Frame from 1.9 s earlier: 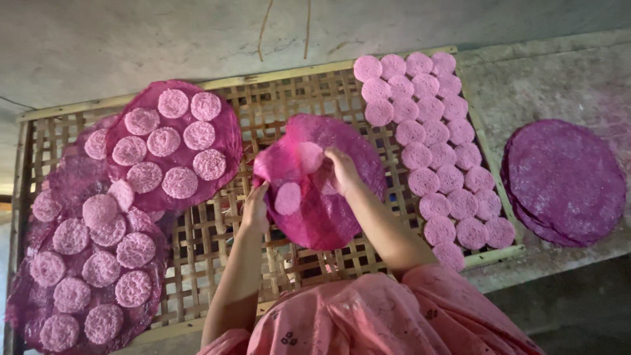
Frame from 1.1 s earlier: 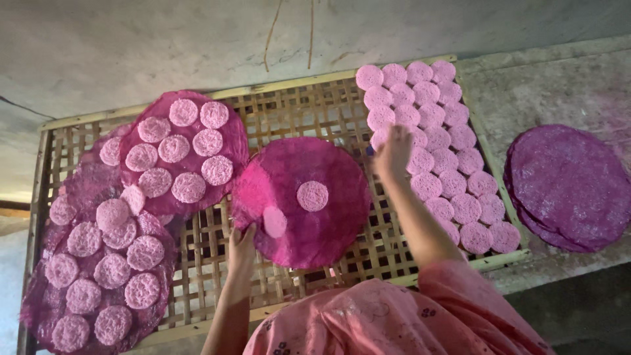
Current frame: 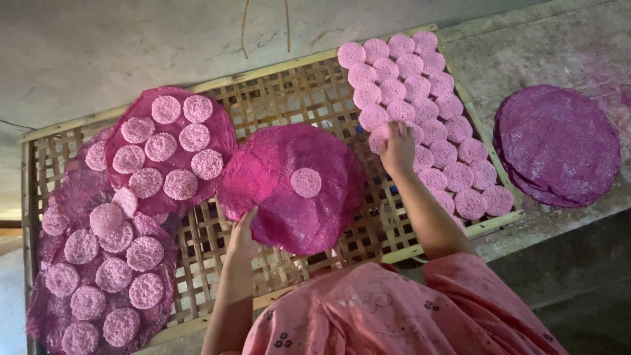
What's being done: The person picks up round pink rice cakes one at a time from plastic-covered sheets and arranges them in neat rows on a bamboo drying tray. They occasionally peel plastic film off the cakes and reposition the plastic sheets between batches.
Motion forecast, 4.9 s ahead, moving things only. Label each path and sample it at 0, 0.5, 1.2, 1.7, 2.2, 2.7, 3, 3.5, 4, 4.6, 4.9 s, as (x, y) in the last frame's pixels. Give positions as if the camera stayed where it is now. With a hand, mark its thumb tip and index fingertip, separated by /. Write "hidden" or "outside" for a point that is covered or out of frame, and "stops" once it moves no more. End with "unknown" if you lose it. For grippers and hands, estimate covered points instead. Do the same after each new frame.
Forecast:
round magenta plastic sheet: (292, 189) (298, 200) (275, 208) (268, 222) (468, 164) (582, 149) (521, 155) stops
round pink rice cake: (306, 182) (319, 186) (378, 170) (388, 165) (385, 164) stops
round pink rice cake: (107, 220) (107, 220) (107, 220) (107, 220) (107, 220) (107, 220) (107, 220) (103, 214) (113, 196) (157, 184) (298, 212)
round pink rice cake: (125, 201) (125, 201) (125, 201) (125, 201) (125, 201) (125, 201) (125, 201) (125, 201) (184, 209) (258, 218) (296, 222)
left hand: (255, 208)/(252, 207) (275, 200)/(289, 189) (225, 228)/(232, 229) (231, 235)/(237, 225) (437, 218)/(422, 179) (339, 213)/(331, 198) (222, 236)/(210, 230) (95, 221)/(72, 216) (102, 192)/(95, 182) (154, 188)/(147, 170) (287, 221)/(288, 205)
right hand: (384, 140)/(387, 121) (333, 180)/(328, 180) (387, 168)/(388, 159) (396, 163)/(402, 146) (496, 151)/(488, 147) (605, 148)/(618, 143) (499, 142)/(515, 131) (349, 198)/(346, 189) (350, 210)/(348, 203) (323, 213)/(321, 202) (300, 217)/(297, 200)

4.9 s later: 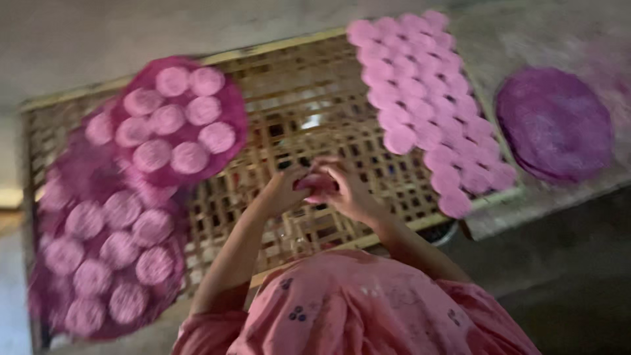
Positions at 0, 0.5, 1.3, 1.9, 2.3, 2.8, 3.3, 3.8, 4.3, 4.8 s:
round magenta plastic sheet: (178, 120) (178, 120) (178, 120) (178, 120) (178, 120) (179, 116) (260, 179) stops
round pink rice cake: (318, 183) (400, 166) (410, 162) stops
round pink rice cake: (315, 194) (321, 182) (376, 193) (356, 201) (410, 190) (415, 182) stops
round pink rice cake: (203, 110) (203, 110) (203, 110) (203, 110) (203, 110) (203, 110) (203, 110) (286, 165) (412, 212) (425, 211)
round pink rice cake: (207, 81) (207, 81) (207, 81) (207, 81) (207, 81) (207, 81) (207, 81) (207, 81) (207, 81) (277, 138)
left hand: (308, 192)/(308, 177) (326, 185)/(323, 179) (380, 209)/(377, 170) (348, 201)/(346, 175) (282, 177)/(279, 169) (215, 157)/(210, 147) (284, 176)/(280, 167) (289, 168)/(280, 153) (312, 176)/(310, 167) (273, 141)/(260, 114)
right hand: (323, 186)/(322, 168) (408, 161)/(412, 152) (400, 192)/(390, 188) (370, 199)/(363, 195) (420, 191)/(423, 183) (423, 175)/(436, 164) (411, 178)/(415, 168) (344, 202)/(343, 190) (414, 211)/(416, 200) (426, 209)/(445, 192)

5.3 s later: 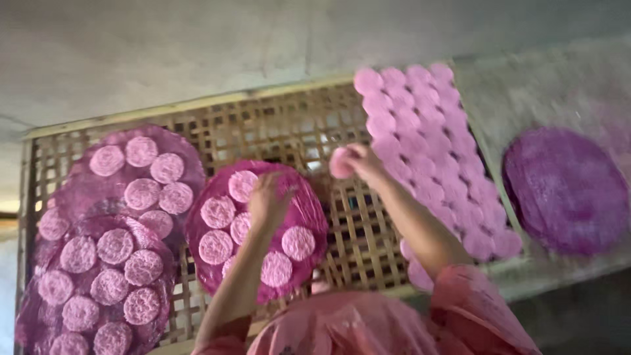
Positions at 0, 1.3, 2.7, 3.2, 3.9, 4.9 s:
round pink rice cake: (341, 163) (344, 87) stops
round pink rice cake: (244, 185) (339, 117) (351, 108) stops
round pink rice cake: (218, 211) (219, 205) (355, 127) stops
round pink rice cake: (242, 228) (242, 228) (248, 226) (327, 184) (360, 151) (360, 151)
round pink rice cake: (298, 243) (298, 243) (298, 243) (302, 243) (312, 240) (365, 175)
left hand: (297, 192)/(279, 176) (244, 192)/(223, 178) (242, 227)/(231, 223) (313, 222)/(302, 204) (316, 236)/(313, 234) (228, 242)/(226, 241)
right hand: (341, 155)/(341, 147) (342, 112)/(340, 101) (360, 129)/(359, 111) (330, 177)/(329, 172) (339, 186)/(340, 192) (312, 212)/(309, 207)

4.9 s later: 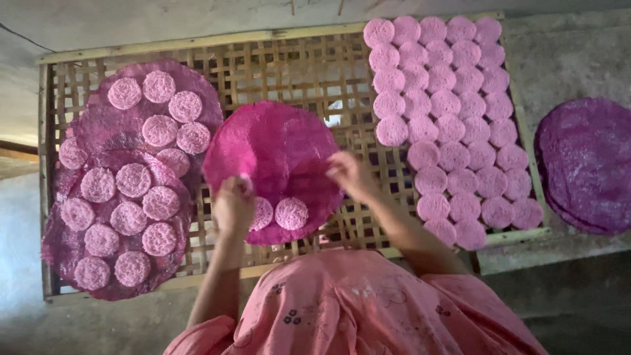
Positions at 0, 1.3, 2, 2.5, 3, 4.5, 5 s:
round magenta plastic sheet: (274, 171) (274, 171) (274, 171) (274, 171) (274, 171) (541, 137) (602, 162)
round pink rice cake: (243, 184) (389, 164) (395, 157) stops
round pink rice cake: (258, 213) (258, 213) (298, 217) (395, 188) (402, 183) stops
round pink rice cake: (291, 213) (291, 213) (294, 209) (295, 207) (319, 223) (405, 210) (405, 210)
left hand: (247, 188)/(245, 187) (229, 193)/(212, 177) (295, 213)/(296, 198) (298, 215)/(293, 185) (320, 227)/(313, 216) (320, 211)/(312, 193) (317, 216)/(298, 197)
right hand: (335, 165)/(331, 160) (397, 164)/(397, 150) (336, 198)/(333, 183) (402, 185)/(407, 175) (338, 218)/(333, 211) (590, 184)/(589, 175) (620, 208)/(624, 211)

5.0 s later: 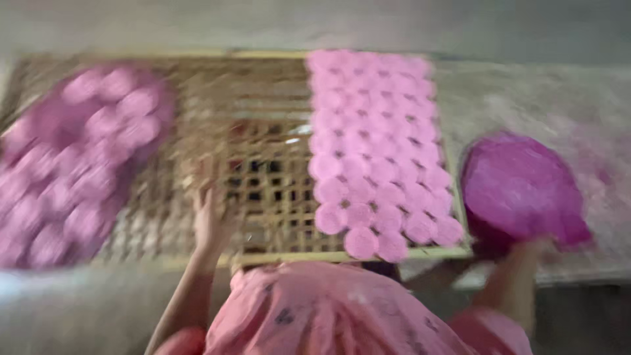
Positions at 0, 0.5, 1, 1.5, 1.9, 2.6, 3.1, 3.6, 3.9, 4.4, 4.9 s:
round magenta plastic sheet: (525, 192) (522, 198) (519, 202) stops
round magenta plastic sheet: (54, 212) (54, 212) (54, 212) (54, 212) (54, 212) (32, 202) (8, 186) (201, 142) (206, 148) stops
round pink rice cake: (91, 184) (92, 181) (147, 183) (318, 244) (325, 242) stops
round pink rice cake: (31, 162) (31, 162) (31, 162) (31, 162) (31, 162) (31, 162) (31, 162) (31, 162) (230, 113) (278, 47) (295, 53)
round pink rice cake: outside outside outside outside outside outside outside outside outside outside (209, 114)
left hand: (234, 207)/(217, 185) (84, 183)/(58, 180) (144, 186)/(137, 183) (135, 186)/(136, 178) (81, 163)/(63, 150) (131, 165)/(91, 150) (40, 149)/(24, 134) (221, 161)/(226, 153) (183, 123)/(175, 113) (192, 108)/(186, 103) (203, 101)/(194, 97)
right hand: (536, 234)/(541, 238) (437, 169)/(449, 168) (209, 201)/(201, 199) (318, 245)/(326, 239) (329, 243)/(344, 229) (190, 168)/(187, 159) (242, 148)/(241, 142) (231, 115)/(232, 111) (217, 119)/(216, 109) (281, 43)/(286, 39) (302, 53)/(308, 34)

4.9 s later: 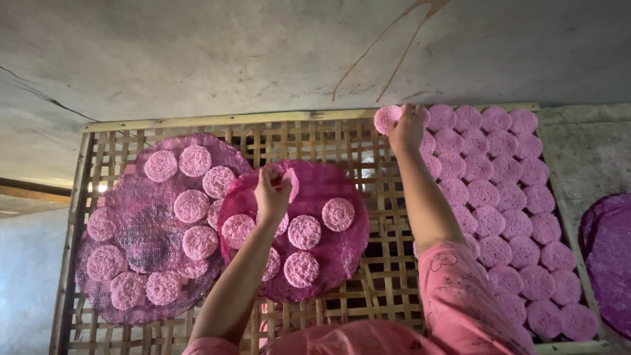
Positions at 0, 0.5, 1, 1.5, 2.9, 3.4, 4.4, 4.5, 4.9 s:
round magenta plastic sheet: (294, 231) (294, 231) (294, 231) (294, 231) (294, 231) (294, 231) (315, 230) (304, 229) (289, 228)
round pink rice cake: (289, 184) (370, 156) (393, 147) stops
round pink rice cake: (338, 214) (338, 214) (341, 216) (386, 187) (396, 171) stops
round pink rice cake: (279, 223) (279, 223) (279, 223) (270, 223) (397, 196) stops
round pink rice cake: (304, 232) (304, 232) (304, 232) (304, 232) (307, 233) (362, 247) (397, 232) stops
round pink rice cake: (239, 231) (239, 231) (239, 231) (239, 231) (239, 231) (239, 231) (303, 217) (326, 230) (398, 253)
left hand: (287, 177)/(277, 172) (343, 201)/(336, 181) (334, 214)/(330, 201) (306, 213)/(297, 198) (305, 230)/(292, 220) (328, 260)/(317, 247) (259, 244)/(264, 244) (241, 245)/(244, 241) (231, 261)/(233, 262)
right hand: (394, 117)/(405, 99) (373, 156)/(374, 152) (399, 143)/(409, 130) (388, 183)/(388, 171) (402, 196)/(409, 179) (372, 246)/(368, 237) (292, 230)/(295, 223) (327, 237)/(329, 224) (406, 255)/(411, 243)

